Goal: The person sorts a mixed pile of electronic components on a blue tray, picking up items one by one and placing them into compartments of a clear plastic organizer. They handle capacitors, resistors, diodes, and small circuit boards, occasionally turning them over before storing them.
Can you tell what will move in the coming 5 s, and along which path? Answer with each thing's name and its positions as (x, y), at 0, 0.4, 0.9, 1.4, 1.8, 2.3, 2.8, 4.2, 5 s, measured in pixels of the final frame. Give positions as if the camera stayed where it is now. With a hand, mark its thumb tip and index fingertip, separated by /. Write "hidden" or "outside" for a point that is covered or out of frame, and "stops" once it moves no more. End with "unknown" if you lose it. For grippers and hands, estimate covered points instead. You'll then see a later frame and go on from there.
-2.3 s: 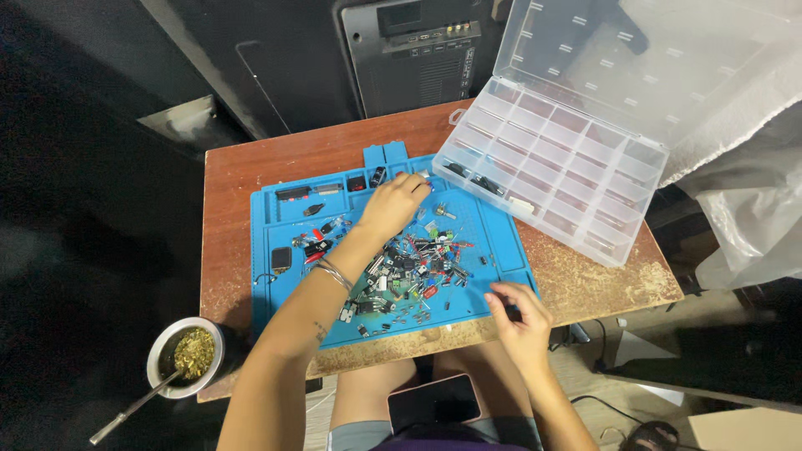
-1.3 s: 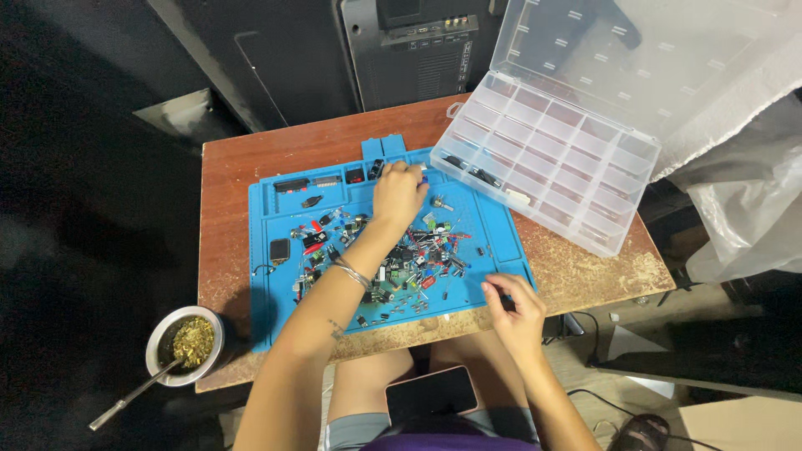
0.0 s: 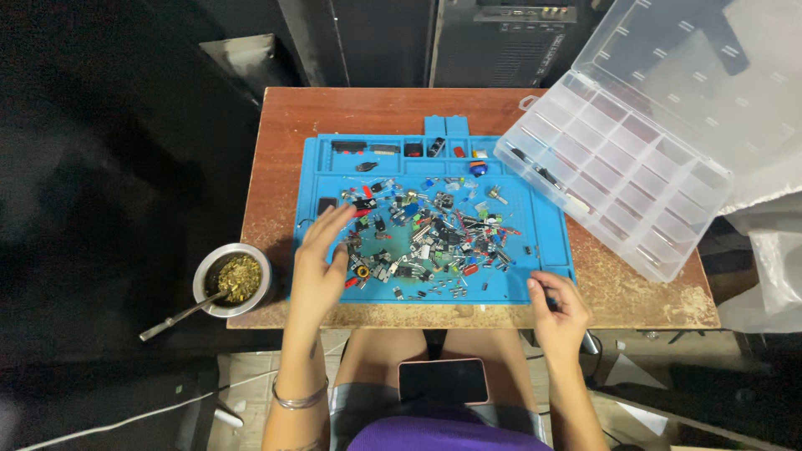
left hand: (340, 249)/(356, 207) (377, 279)/(359, 244) (419, 292)/(394, 240) (463, 290)/(468, 253) (432, 271)/(420, 238) (412, 259)/(399, 218) (411, 253)/(425, 232) (425, 225)/(427, 218) (427, 238)/(420, 223)
right hand: (533, 281)/(535, 277) (478, 275)/(497, 251) (447, 283)/(469, 241) (494, 269)/(479, 252) (463, 265)/(469, 243) (416, 274)/(425, 236) (444, 257)/(436, 258) (458, 240)/(452, 214) (441, 248)/(448, 218)

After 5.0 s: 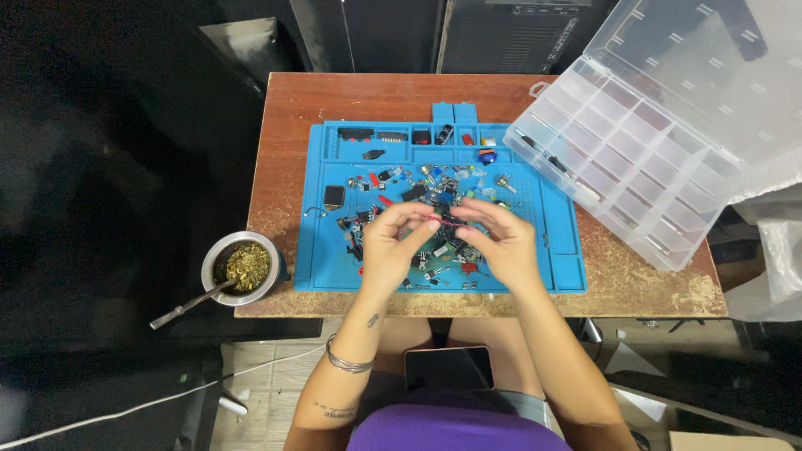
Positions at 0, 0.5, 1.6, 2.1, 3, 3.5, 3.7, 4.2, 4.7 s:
short red wire: (446, 222) (460, 239) (459, 275) (474, 286) (558, 224) stops
thin white and silver component: hidden hidden hidden hidden hidden hidden hidden (421, 218) (460, 234)
left hand: (439, 224)/(432, 208) (453, 237)/(453, 238) (444, 267)/(449, 270) (462, 289)/(461, 287) (381, 265)/(384, 259) (365, 257)/(367, 253) (388, 240)/(387, 233) (420, 220)/(418, 215) (450, 239)/(449, 233)
right hand: (453, 233)/(460, 202) (474, 247)/(480, 234) (472, 278)/(470, 272) (485, 284)/(483, 283) (564, 243)/(570, 241) (558, 242)/(566, 241) (557, 242)/(565, 242) (559, 242)/(566, 243) (500, 252)/(506, 231)

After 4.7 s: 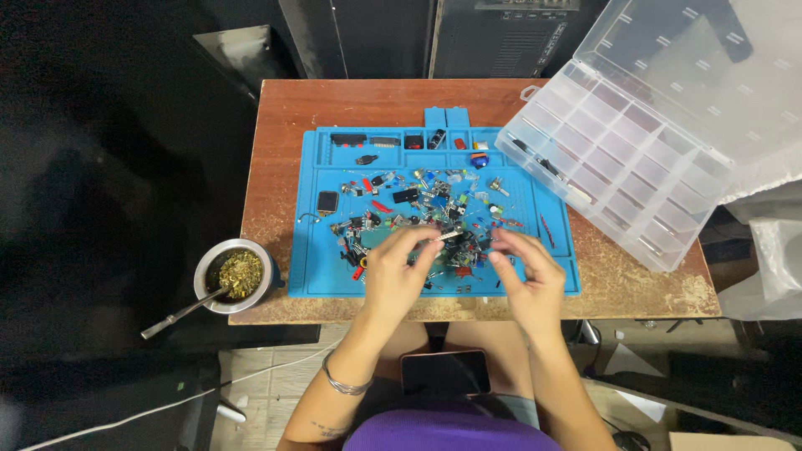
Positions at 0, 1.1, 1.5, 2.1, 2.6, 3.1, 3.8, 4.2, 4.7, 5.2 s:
thin white and silver component: (447, 234) (448, 262) (441, 261) (552, 219) (622, 212) (618, 216) (609, 224) stops
long gray-black pin connector: (385, 142) (385, 142) (385, 142) (385, 142) (385, 142) (385, 142) (380, 141) (381, 136) (374, 160) (447, 221)
left hand: (441, 241)/(440, 234) (443, 267)/(441, 254) (440, 268)/(437, 254) (415, 270)/(415, 254) (397, 274)/(398, 264) (388, 275)/(391, 267) (355, 277)/(357, 270) (346, 285)/(349, 278) (362, 256)/(366, 250) (437, 225)/(440, 212)
right hand: (492, 253)/(497, 232) (456, 275)/(459, 259) (447, 270)/(444, 268) (559, 231)/(560, 231) (629, 218)/(631, 216) (623, 215)/(639, 207) (398, 150)/(394, 141) (392, 147)/(388, 132) (385, 168)/(382, 159) (459, 236)/(458, 210)

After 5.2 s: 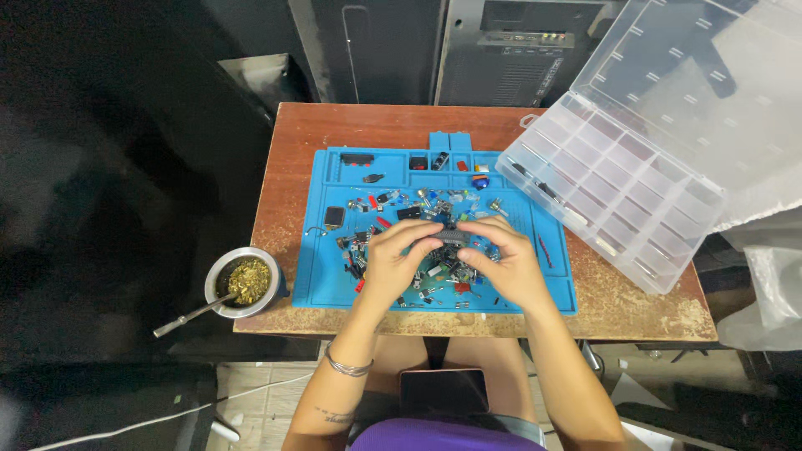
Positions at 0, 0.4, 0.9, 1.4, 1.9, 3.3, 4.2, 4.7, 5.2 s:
long gray-black pin connector: (449, 236) (471, 239) (551, 220) (608, 233) (606, 233) (614, 239) stops
black speaker terminal with red tabs: (357, 159) (357, 159) (357, 159) (357, 159) (357, 159) (364, 151) (459, 235) (466, 243) (551, 235)
left hand: (439, 239)/(442, 227) (460, 246)/(458, 233) (479, 261)/(484, 247) (433, 257)/(438, 250) (402, 243)/(407, 238) (370, 159)/(369, 149) (454, 239)/(436, 215) (455, 249)/(443, 228) (442, 266)/(455, 261)
right hand: (459, 251)/(459, 226) (474, 253)/(482, 227) (548, 227)/(563, 206) (614, 238)/(614, 225) (613, 234)/(614, 226) (587, 288)/(574, 282) (481, 249)/(482, 232) (467, 262)/(478, 241) (540, 242)/(552, 245)

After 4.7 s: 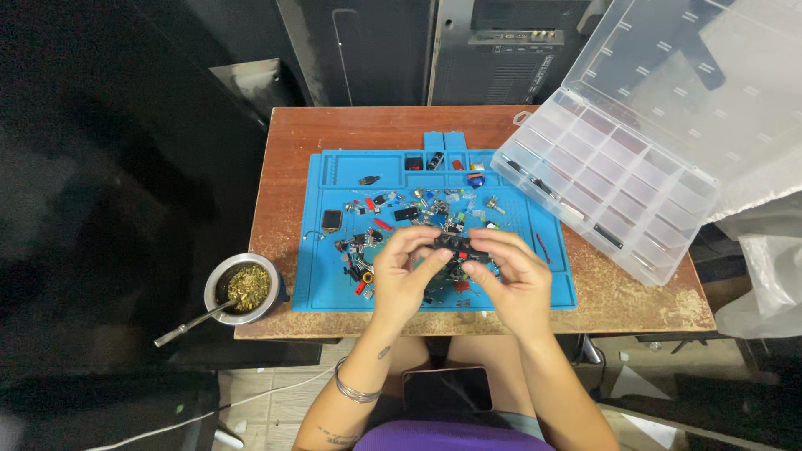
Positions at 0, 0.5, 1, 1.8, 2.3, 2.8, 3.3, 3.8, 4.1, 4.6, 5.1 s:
black speaker terminal with red tabs: (460, 246) (544, 234) (619, 225) (609, 231) stops
red and black rocker switch: (414, 163) (414, 163) (414, 163) (414, 163) (414, 163) (414, 163) (414, 163) (418, 161) (419, 160) (437, 185) (448, 243)
left hand: (449, 251)/(436, 231) (437, 268)/(450, 263) (387, 276)/(397, 276) (389, 277)/(397, 278) (386, 247)/(394, 243) (374, 201)/(378, 192) (405, 159)/(407, 148) (415, 172)/(415, 156) (415, 173)/(415, 156) (432, 185)/(433, 170) (441, 253)/(441, 229)
right hand: (461, 264)/(471, 243) (534, 241)/(545, 244) (619, 232)/(625, 224) (611, 235)/(612, 231) (622, 233)/(618, 234) (538, 270)/(540, 272) (525, 277)/(526, 277) (527, 276)/(528, 276) (527, 277)/(527, 277) (524, 264)/(525, 262) (464, 255)/(468, 232)

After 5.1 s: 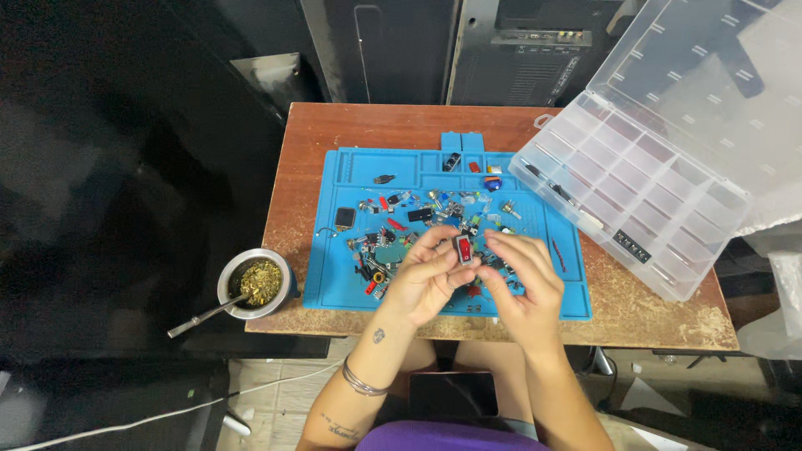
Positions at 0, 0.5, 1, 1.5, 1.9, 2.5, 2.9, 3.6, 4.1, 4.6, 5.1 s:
red and black rocker switch: (464, 249) (480, 274) (479, 288) (477, 285) (471, 285) (525, 255) (637, 238) stops
flat black rectangular component: (420, 214) (420, 214) (420, 214) (420, 214) (420, 214) (420, 214) (420, 214) (420, 214) (420, 214) (422, 214) (451, 240)
left hand: (454, 257)/(456, 232) (478, 286)/(480, 274) (476, 288)/(478, 282) (474, 286)/(467, 264) (466, 283)/(458, 255) (439, 269)/(437, 242) (397, 265)/(399, 248) (362, 261)/(363, 248) (406, 234)/(408, 218) (415, 223)/(423, 207) (446, 243)/(455, 239)
right hand: (479, 262)/(484, 239) (483, 285)/(502, 258) (487, 291)/(498, 275) (489, 286)/(490, 272) (474, 296)/(486, 280) (525, 260)/(532, 242) (643, 245)/(642, 229) (627, 241)/(641, 233) (635, 234)/(642, 241) (644, 243)/(649, 244) (522, 257)/(527, 244)

